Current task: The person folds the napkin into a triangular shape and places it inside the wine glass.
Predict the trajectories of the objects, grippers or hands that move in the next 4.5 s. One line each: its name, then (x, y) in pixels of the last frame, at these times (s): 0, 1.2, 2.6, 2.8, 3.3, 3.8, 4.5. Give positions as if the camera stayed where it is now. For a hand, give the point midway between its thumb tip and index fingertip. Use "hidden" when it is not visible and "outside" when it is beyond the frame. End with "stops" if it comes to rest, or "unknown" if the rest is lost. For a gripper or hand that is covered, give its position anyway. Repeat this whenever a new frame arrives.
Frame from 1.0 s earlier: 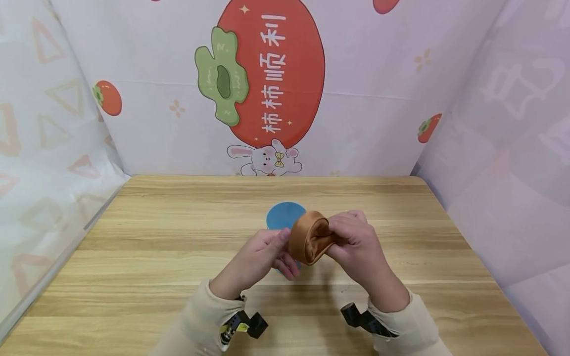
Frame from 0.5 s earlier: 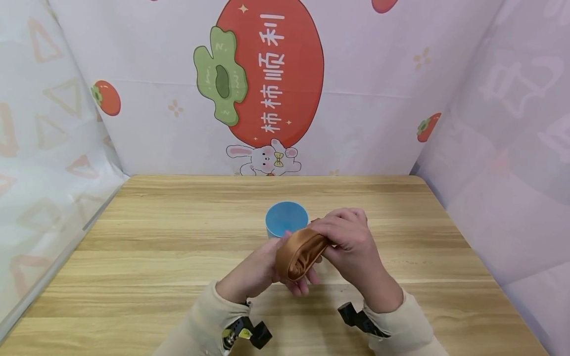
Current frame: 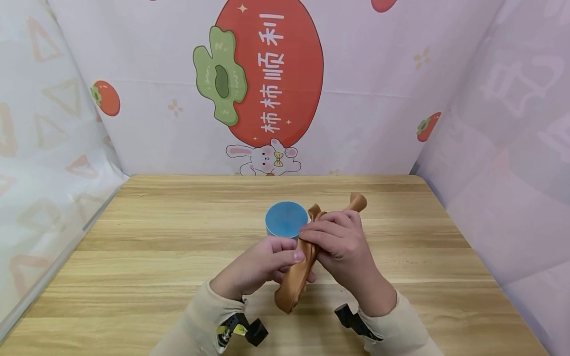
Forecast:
brown satin napkin: (305, 253) (296, 218) (313, 204) (313, 201) (334, 192) (339, 187) (344, 182)
left hand: (311, 258) (298, 244) (308, 256) (310, 254) (302, 246) (280, 220) (283, 219)
right hand: (302, 239) (318, 216) (303, 233) (304, 232) (320, 220) (324, 214) (328, 212)

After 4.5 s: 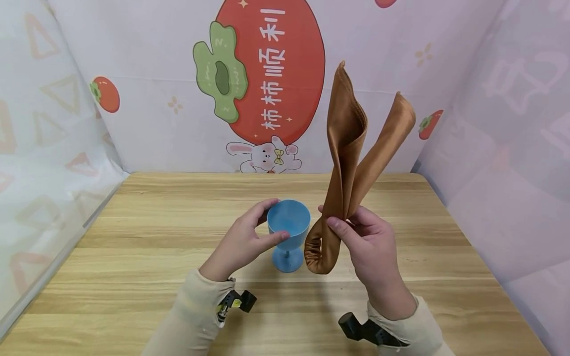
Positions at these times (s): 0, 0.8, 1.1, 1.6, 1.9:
brown satin napkin: (346, 180) (344, 174) (350, 152) (322, 149) (314, 155)
right hand: (329, 211) (331, 206) (333, 189) (312, 181) (306, 179)

